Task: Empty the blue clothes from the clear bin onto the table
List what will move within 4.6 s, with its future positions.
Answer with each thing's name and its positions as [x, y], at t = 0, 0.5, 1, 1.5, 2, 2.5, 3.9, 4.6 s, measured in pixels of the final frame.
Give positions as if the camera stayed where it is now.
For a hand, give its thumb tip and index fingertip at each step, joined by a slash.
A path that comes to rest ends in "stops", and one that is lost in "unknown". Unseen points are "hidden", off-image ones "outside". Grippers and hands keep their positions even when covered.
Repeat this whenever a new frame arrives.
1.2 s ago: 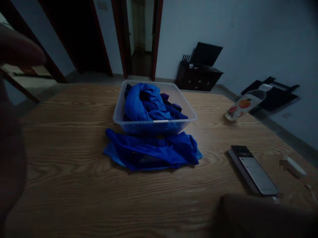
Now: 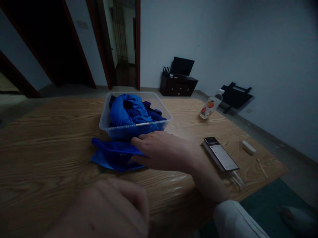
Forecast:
clear plastic bin: [135, 116] [135, 116] [135, 116] [135, 116] [135, 116] [135, 116] [147, 110] [150, 117]
royal blue shirt with white lettering: [122, 154] [122, 154] [126, 153] [138, 153] [130, 192] [128, 191] outside outside
light blue shirt with white print: hidden hidden hidden hidden hidden hidden [129, 104] [128, 132]
medium blue shirt with logo: [127, 110] [127, 110] [127, 110] [127, 110] [127, 110] [127, 110] [156, 127] [169, 171]
dark purple shirt: [153, 113] [153, 113] [153, 113] [153, 113] [153, 113] [153, 113] [119, 138] [108, 170]
right hand: [133, 157]/[138, 149] [133, 158]/[136, 150] [142, 156]/[140, 145] [165, 153]/[161, 153] [177, 145]/[172, 146] [170, 140]/[168, 137] [172, 127]/[174, 131] [178, 126]/[178, 131]

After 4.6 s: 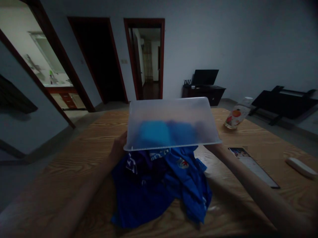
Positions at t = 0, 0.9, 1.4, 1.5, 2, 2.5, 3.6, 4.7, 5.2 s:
clear plastic bin: [171, 124] [166, 104] [162, 112] stops
light blue shirt with white print: [154, 136] [159, 139] [160, 159] [160, 164] [160, 162] [157, 163] [159, 157] [146, 144] [141, 151]
dark purple shirt: [141, 162] [132, 173] stops
left hand: [133, 141]/[135, 140] [162, 119]/[162, 119] [171, 145]/[166, 141] [171, 149]/[166, 146] [171, 143]/[165, 134] [158, 138]/[159, 137] [150, 135]/[152, 138] [145, 122]/[143, 130] [142, 118]/[144, 126]
right hand: [197, 134]/[197, 138] [184, 105]/[186, 112] [177, 108]/[180, 111] [176, 111]/[179, 112] [177, 114]/[180, 110] [158, 140]/[155, 140] [161, 135]/[159, 140] [154, 149]/[153, 137] [149, 157]/[150, 147]

